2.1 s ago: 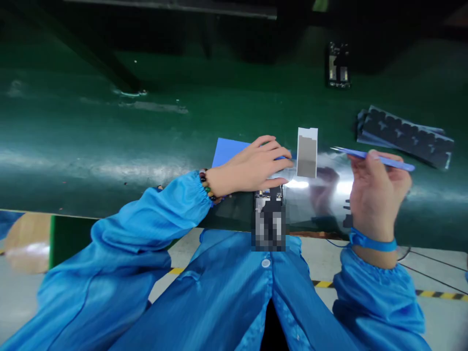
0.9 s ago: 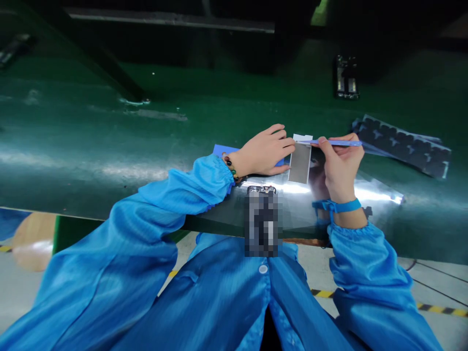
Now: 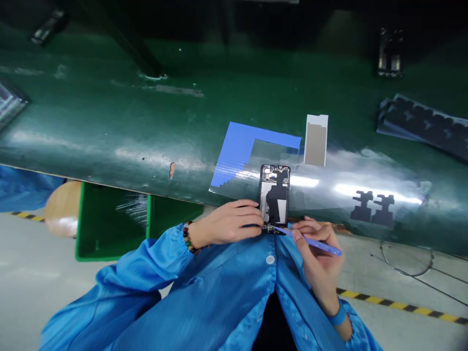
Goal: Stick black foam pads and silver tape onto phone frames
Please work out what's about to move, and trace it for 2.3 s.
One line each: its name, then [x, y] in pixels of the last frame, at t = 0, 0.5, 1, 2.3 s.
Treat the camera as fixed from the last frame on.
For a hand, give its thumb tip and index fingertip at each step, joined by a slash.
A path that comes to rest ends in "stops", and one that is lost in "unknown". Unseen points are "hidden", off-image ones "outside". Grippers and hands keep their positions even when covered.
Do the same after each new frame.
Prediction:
blue tweezers: [310, 242] [373, 126] [355, 121] [371, 117]
phone frame with black foam pad: [273, 199] [274, 199] [274, 199] [268, 190]
left hand: [259, 230]/[259, 234] [284, 187]/[281, 181] [311, 128]/[314, 123] [245, 210]/[256, 215]
right hand: [294, 232]/[310, 243] [353, 122]/[376, 131] [344, 112]/[357, 124] [366, 103]/[371, 118]

